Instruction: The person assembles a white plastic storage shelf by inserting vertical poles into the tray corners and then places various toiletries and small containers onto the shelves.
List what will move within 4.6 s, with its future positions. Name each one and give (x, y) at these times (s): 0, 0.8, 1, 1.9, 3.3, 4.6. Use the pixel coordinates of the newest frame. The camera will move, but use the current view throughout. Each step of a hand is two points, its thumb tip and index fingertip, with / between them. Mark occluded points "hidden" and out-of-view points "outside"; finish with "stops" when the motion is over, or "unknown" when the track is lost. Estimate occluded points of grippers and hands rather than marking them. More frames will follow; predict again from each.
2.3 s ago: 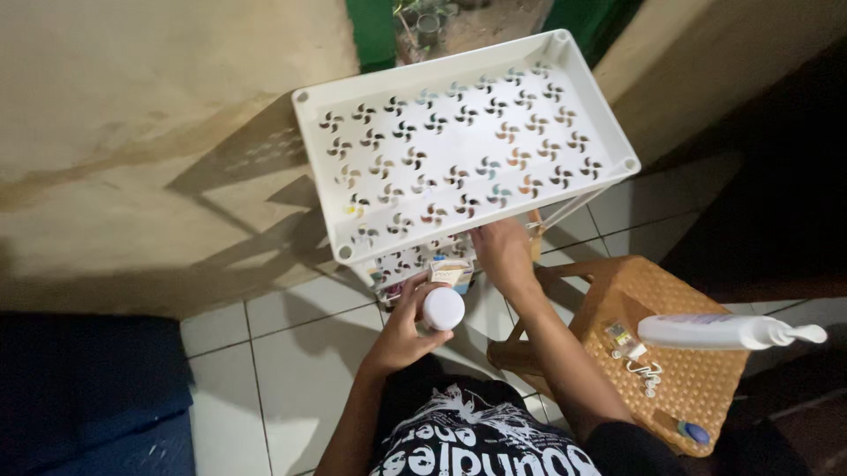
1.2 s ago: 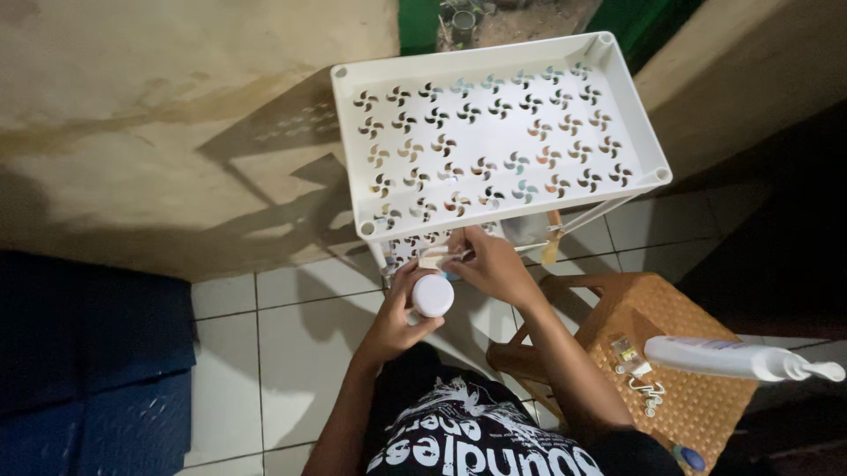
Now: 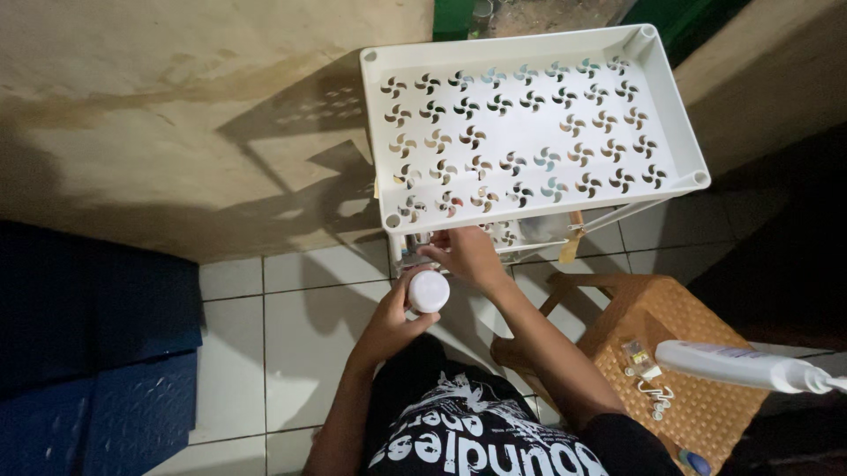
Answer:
white round-lidded jar: (426, 292) (454, 249) (447, 241) (437, 224) stops
small clear container with yellow label: (637, 356) (637, 356) (637, 356) (637, 356) (663, 365) (475, 263)
small blue-capped container: (695, 463) (695, 463) (695, 463) (695, 463) (742, 469) (530, 249)
left hand: (437, 318)/(431, 269) (459, 289)/(431, 241) (451, 289)/(425, 246) (477, 297)/(477, 268) (631, 366)/(656, 353) (471, 279)/(465, 247)
right hand: (421, 252)/(437, 238) (458, 267)/(459, 231) (448, 252)/(452, 221) (503, 290)/(515, 246) (754, 457)/(761, 440) (520, 263)/(532, 241)

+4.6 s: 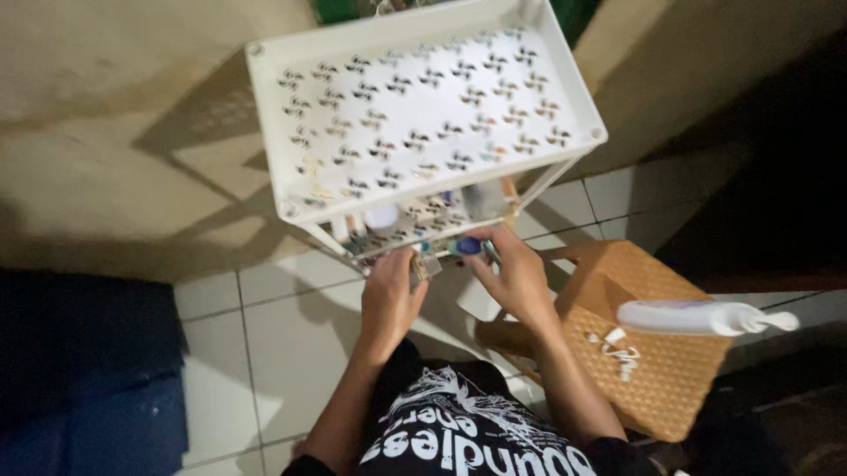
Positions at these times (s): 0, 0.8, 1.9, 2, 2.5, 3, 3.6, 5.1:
small clear container with yellow label: (423, 267) (409, 265) (413, 256) (410, 255) (412, 254) (412, 253) (435, 226) hidden
left hand: (427, 282)/(414, 252) (413, 284)/(403, 251) (418, 273)/(407, 243) (416, 271)/(405, 242) (417, 273)/(404, 242) (419, 270)/(405, 239) (433, 253)/(416, 213) (426, 256)/(427, 238)
right hand: (468, 258)/(476, 235) (419, 224)/(429, 192) (429, 211)/(431, 190) (421, 210)/(421, 188) (419, 202)/(413, 190) (422, 201)/(416, 187) (442, 241)/(438, 214) (447, 225)/(446, 209)

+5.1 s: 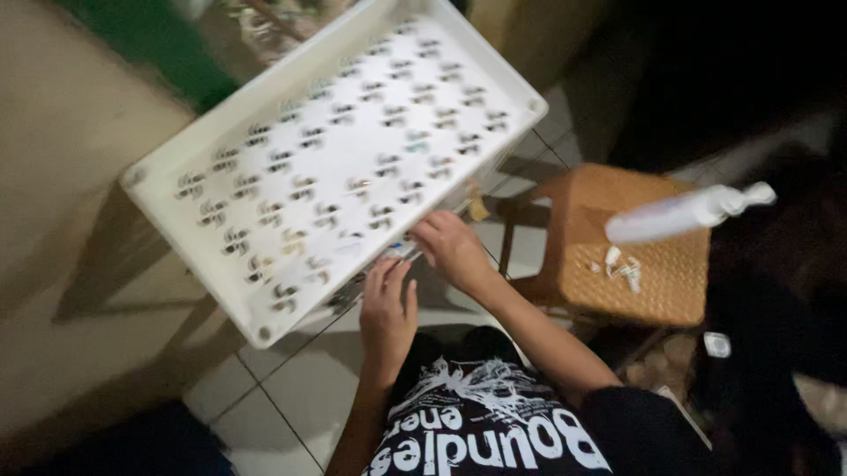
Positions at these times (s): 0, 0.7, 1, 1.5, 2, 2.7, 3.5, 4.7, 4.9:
white plastic pole: hidden hidden hidden outside (635, 466) outside (609, 457) (566, 421) (569, 422)
white plastic pole: hidden hidden hidden outside (629, 460) outside (391, 378) (309, 363) (314, 361)
left hand: (413, 283)/(406, 265) (609, 376)/(615, 363) (652, 440)/(656, 432) outside/(630, 464) (601, 470)/(604, 437) outside (400, 474)/(415, 444) (329, 394)/(320, 374) (333, 392)/(321, 370)
right hand: (420, 243)/(412, 229) (646, 397)/(657, 387) (675, 467)/(684, 459) outside outside outside outside (450, 377)/(440, 356) (447, 372)/(445, 354)

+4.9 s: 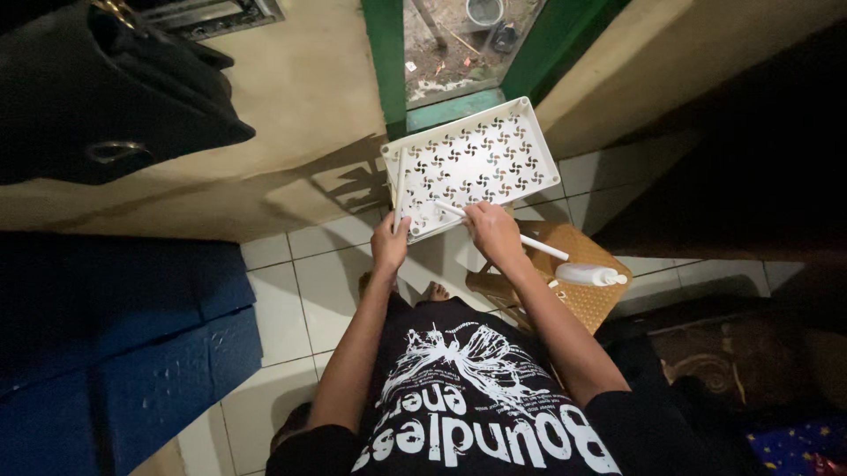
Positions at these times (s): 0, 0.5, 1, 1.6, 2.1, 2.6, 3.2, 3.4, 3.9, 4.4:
white plastic pole: (503, 231) (493, 220) (453, 221) (415, 231) (411, 244) (414, 302) stops
white plastic pole: (398, 206) (400, 205) (405, 216) (400, 215) (391, 205) (424, 187) (458, 169) (452, 171) (431, 160) (417, 157)
left hand: (406, 219)/(401, 211) (409, 218)/(406, 216) (414, 223)/(414, 216) (409, 218)/(414, 215) (399, 214)/(405, 207) (433, 195)/(440, 184) (410, 199)/(393, 183) (412, 199)/(399, 178) (409, 201)/(399, 177) (414, 195)/(402, 168)
right hand: (465, 221)/(467, 215) (461, 222)/(455, 215) (433, 235)/(438, 234) (416, 242)/(423, 241) (401, 241)/(384, 215) (431, 190)/(444, 167) (459, 177)/(452, 168) (454, 174)/(446, 167) (432, 161)/(428, 155) (419, 161)/(412, 152)

